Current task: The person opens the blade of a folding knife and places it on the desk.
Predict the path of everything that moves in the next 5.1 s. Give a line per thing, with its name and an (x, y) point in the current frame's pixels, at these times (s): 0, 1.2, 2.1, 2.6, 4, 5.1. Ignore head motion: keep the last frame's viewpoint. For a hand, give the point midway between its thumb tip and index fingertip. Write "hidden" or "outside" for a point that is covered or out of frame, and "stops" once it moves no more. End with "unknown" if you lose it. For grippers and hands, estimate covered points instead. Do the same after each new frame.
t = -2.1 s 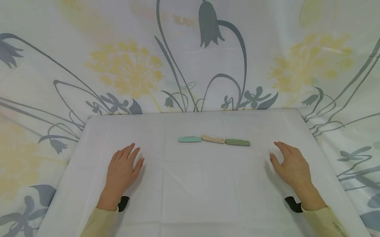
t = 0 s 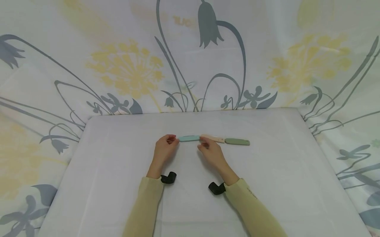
light blue folding knife: (189, 138) (189, 141) (191, 148) (192, 152) (194, 164) (196, 163)
left hand: (179, 138) (181, 141) (184, 147) (185, 153) (194, 164) (195, 163)
right hand: (201, 141) (201, 142) (202, 146) (205, 151) (202, 161) (201, 160)

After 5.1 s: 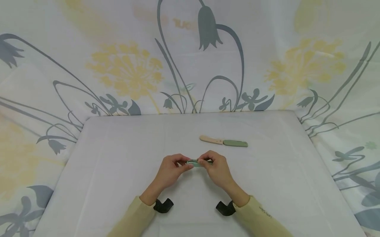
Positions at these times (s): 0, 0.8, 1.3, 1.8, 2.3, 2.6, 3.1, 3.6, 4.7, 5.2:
left hand: (194, 164) (191, 164) (191, 165) (188, 163) (186, 161) (187, 164) (188, 168) (187, 166) stops
right hand: (200, 161) (203, 153) (199, 157) (207, 154) (218, 150) (221, 149) (223, 148) (223, 150) (224, 162) (223, 164)

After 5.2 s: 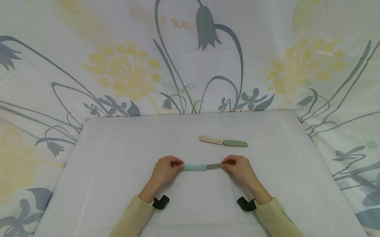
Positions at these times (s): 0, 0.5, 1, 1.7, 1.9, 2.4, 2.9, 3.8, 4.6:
peach folding knife: (211, 140) (211, 140) (211, 140) (211, 140) (211, 140) (211, 140) (209, 142) (209, 146) (207, 154)
left hand: (185, 165) (185, 164) (184, 158) (195, 140) (197, 138) (201, 139) (199, 141) (199, 145) (199, 153)
right hand: (223, 164) (224, 163) (228, 160) (224, 148) (224, 147) (223, 146) (223, 146) (224, 144) (221, 154)

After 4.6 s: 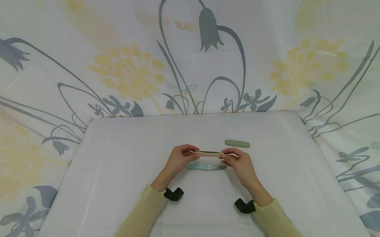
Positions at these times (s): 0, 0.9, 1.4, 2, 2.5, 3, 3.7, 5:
peach folding knife: (209, 154) (203, 166) (201, 168) (203, 167) (200, 165) (198, 165) (198, 163) (200, 158)
left hand: (201, 153) (199, 166) (200, 168) (200, 166) (200, 166) (200, 166) (192, 161) (190, 160)
right hand: (223, 154) (209, 164) (205, 167) (209, 162) (203, 162) (201, 164) (213, 154) (231, 146)

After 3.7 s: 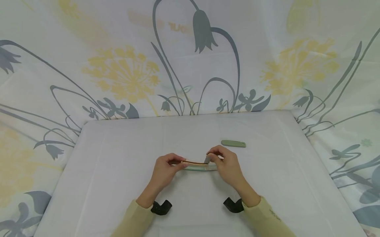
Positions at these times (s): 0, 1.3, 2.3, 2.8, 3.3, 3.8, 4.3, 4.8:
peach folding knife: (194, 164) (196, 158) (191, 155) (190, 155) (190, 158) (191, 159) (192, 159) (184, 160)
left hand: (188, 162) (186, 161) (182, 155) (182, 154) (183, 156) (184, 158) (184, 158) (188, 154)
right hand: (209, 154) (227, 146) (223, 153) (222, 155) (223, 159) (223, 160) (223, 160) (228, 154)

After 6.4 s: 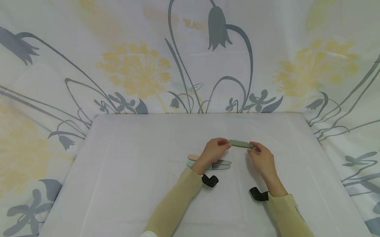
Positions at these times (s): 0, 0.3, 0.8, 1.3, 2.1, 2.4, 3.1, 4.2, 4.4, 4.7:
olive green folding knife: (240, 144) (240, 144) (239, 144) (233, 145) (217, 153) (211, 158) (207, 167) (207, 165) stops
left hand: (230, 142) (231, 141) (232, 141) (225, 141) (210, 151) (207, 156) (207, 166) (206, 164) stops
right hand: (251, 145) (252, 145) (251, 145) (245, 144) (225, 153) (221, 157) (211, 168) (214, 160) (212, 159) (210, 160)

